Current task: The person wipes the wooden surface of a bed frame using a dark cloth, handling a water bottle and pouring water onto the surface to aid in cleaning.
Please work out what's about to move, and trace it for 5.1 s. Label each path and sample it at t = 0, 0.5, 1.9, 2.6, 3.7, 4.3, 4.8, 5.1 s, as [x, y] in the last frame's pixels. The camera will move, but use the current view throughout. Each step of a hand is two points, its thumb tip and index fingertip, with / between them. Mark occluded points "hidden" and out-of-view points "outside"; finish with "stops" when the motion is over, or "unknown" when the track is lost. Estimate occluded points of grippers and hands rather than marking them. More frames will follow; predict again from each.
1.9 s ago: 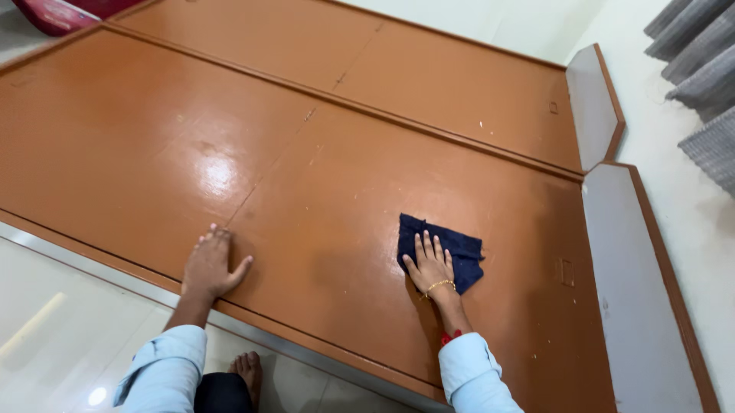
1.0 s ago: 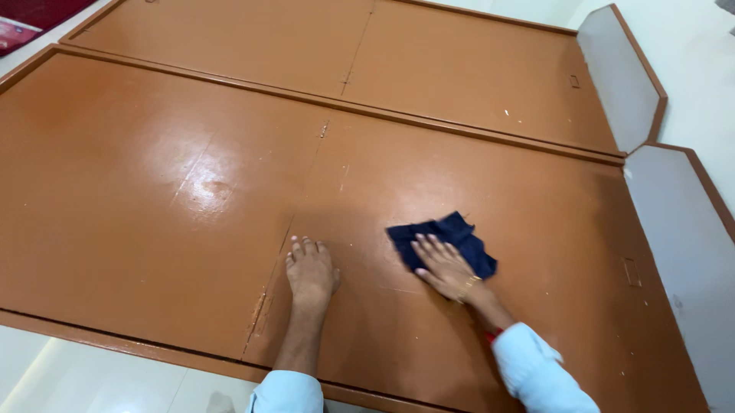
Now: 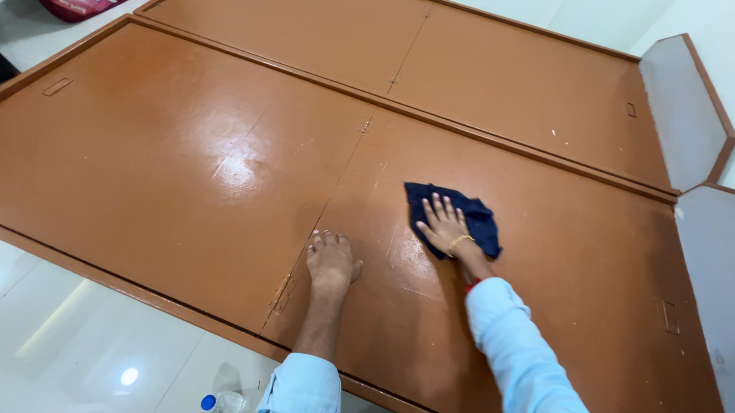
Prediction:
dark blue cloth: [452, 220] [444, 228] [418, 220] [442, 251] [482, 236] [501, 239] [533, 304] [538, 255]
left hand: [359, 264]/[337, 233] [344, 252]/[330, 217] [337, 257]/[321, 231] [353, 257]/[339, 233] [393, 267]/[384, 240] [420, 281]/[409, 244] [420, 286]/[412, 250] [422, 286]/[415, 247]
right hand: [419, 224]/[426, 201] [419, 237]/[420, 212] [399, 228]/[401, 203] [418, 264]/[418, 235] [447, 239]/[459, 212] [468, 236]/[482, 213] [497, 307]/[513, 276] [502, 247]/[522, 226]

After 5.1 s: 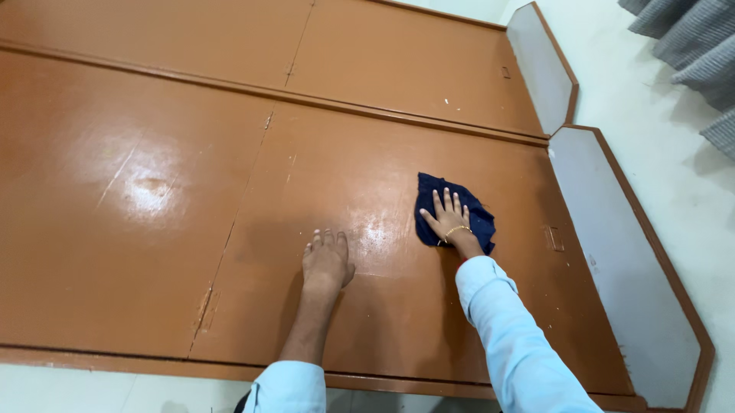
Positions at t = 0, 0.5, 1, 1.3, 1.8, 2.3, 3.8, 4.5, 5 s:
dark blue cloth: [452, 213] [478, 266] [490, 265] [497, 259] [516, 291] [522, 255] [540, 265] [537, 296] [577, 318]
left hand: [352, 264]/[339, 231] [358, 264]/[345, 231] [357, 267]/[345, 234] [362, 266]/[350, 233] [359, 270]/[348, 236] [367, 263]/[359, 233] [381, 271]/[379, 244] [390, 275]/[390, 251] [391, 279]/[392, 255]
right hand: [421, 213]/[435, 191] [448, 270]/[459, 241] [463, 274]/[473, 246] [466, 260]/[478, 234] [484, 298]/[498, 269] [487, 248]/[507, 227] [508, 264]/[525, 246] [507, 287]/[510, 285] [555, 299]/[558, 299]

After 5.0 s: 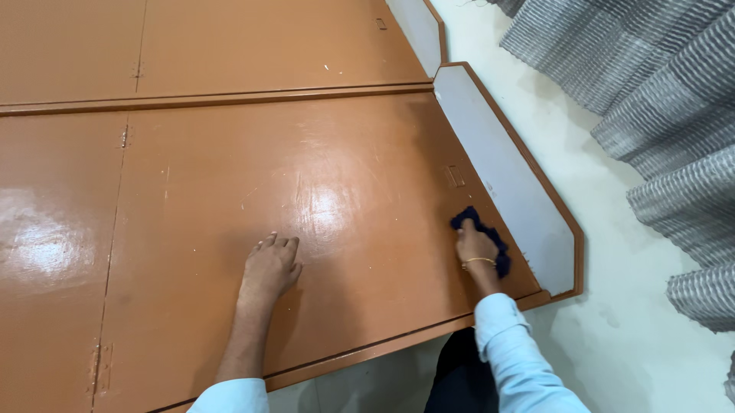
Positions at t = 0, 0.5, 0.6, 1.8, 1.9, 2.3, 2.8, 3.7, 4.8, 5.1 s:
dark blue cloth: [482, 240] [431, 239] [460, 238] [465, 263] [469, 262] [415, 275] [416, 267] [384, 291] [450, 257] [360, 276]
left hand: [298, 263]/[293, 239] [297, 265]/[293, 241] [297, 265]/[292, 241] [344, 319]/[319, 290] [343, 320]/[314, 291] [343, 321]/[318, 289] [333, 325]/[320, 293] [316, 354]/[277, 305] [307, 343]/[271, 306] [309, 343]/[276, 306]
right hand: [461, 229]/[465, 228] [418, 244]/[424, 241] [444, 241]/[450, 238] [449, 262]/[445, 255] [458, 263]/[454, 256] [387, 301]/[388, 272] [378, 291]/[390, 264] [373, 321]/[369, 302] [436, 265]/[433, 248] [354, 304]/[344, 286]

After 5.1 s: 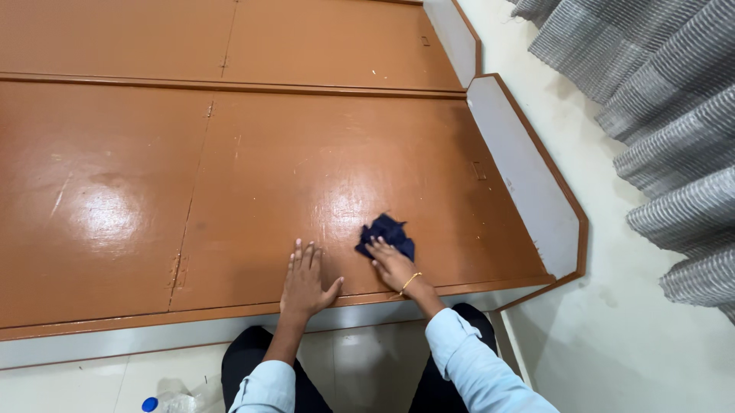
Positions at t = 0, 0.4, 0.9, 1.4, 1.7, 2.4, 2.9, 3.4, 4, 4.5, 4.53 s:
dark blue cloth: [386, 239] [469, 247] [400, 265] [480, 262] [451, 265] [442, 268] [393, 268] [321, 272] [221, 280] [260, 274] [260, 273]
left hand: [340, 279]/[317, 246] [341, 280]/[316, 247] [339, 278]/[317, 248] [341, 277]/[317, 246] [342, 278]/[317, 245] [311, 278]/[292, 248] [263, 273]/[237, 247] [206, 273]/[180, 253] [167, 283]/[151, 258] [180, 285]/[169, 255] [179, 284]/[166, 254]
right hand: [378, 261]/[372, 246] [462, 262]/[455, 242] [400, 291]/[397, 285] [481, 276]/[485, 265] [443, 280]/[444, 274] [442, 278]/[441, 273] [384, 288]/[385, 283] [322, 295]/[320, 292] [212, 304]/[209, 303] [259, 299]/[255, 294] [259, 293]/[254, 289]

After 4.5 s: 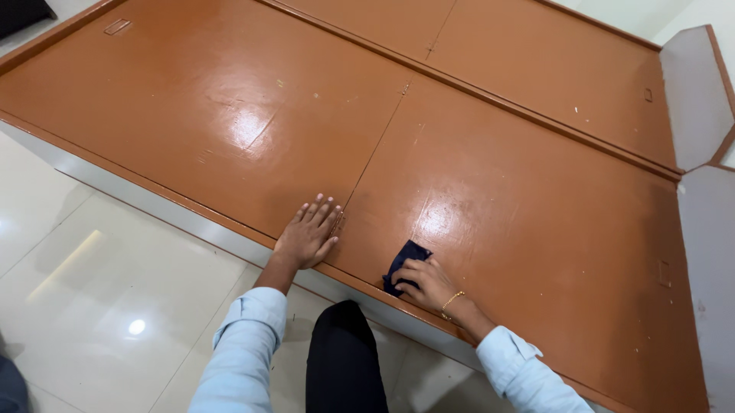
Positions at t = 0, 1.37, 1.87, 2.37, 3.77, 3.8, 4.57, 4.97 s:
dark blue cloth: [407, 266] [364, 223] [396, 165] [440, 176] [417, 205] [427, 205] [480, 215] [506, 229]
left hand: [335, 237]/[336, 206] [329, 223]/[319, 192] stops
right hand: [398, 284]/[395, 277] [358, 236]/[355, 229] [387, 164]/[387, 162] [432, 176]/[433, 172] [410, 211]/[408, 207] [421, 208]/[418, 205] [472, 214]/[471, 209] [518, 224]/[519, 220]

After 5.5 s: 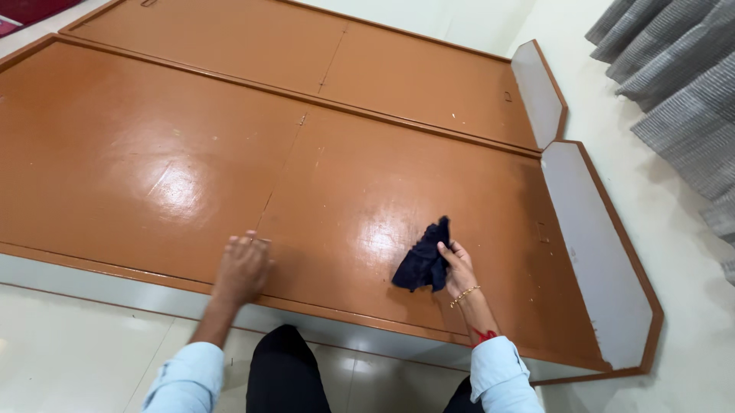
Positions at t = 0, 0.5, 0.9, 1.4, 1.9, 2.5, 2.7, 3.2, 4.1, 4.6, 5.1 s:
dark blue cloth: [424, 258] [418, 251] [443, 241] [401, 223] [414, 207] [411, 193] [364, 205] [391, 182] [349, 185] [381, 172] [380, 187]
left hand: [270, 261]/[261, 239] [346, 258]/[338, 237] [352, 239]/[343, 218] [351, 232]/[335, 204] [351, 232]/[335, 201] [352, 230]/[334, 199] [352, 229]/[331, 197] [349, 228]/[328, 198] [349, 226]/[329, 197] [344, 221]/[323, 199] [342, 220]/[321, 198]
right hand: [447, 240]/[441, 238] [424, 244]/[429, 238] [420, 247]/[429, 228] [383, 236]/[382, 216] [392, 216]/[394, 196] [390, 199]/[391, 180] [354, 222]/[345, 201] [369, 191]/[374, 170] [331, 201]/[325, 182] [363, 177]/[368, 160] [371, 198]/[372, 179]

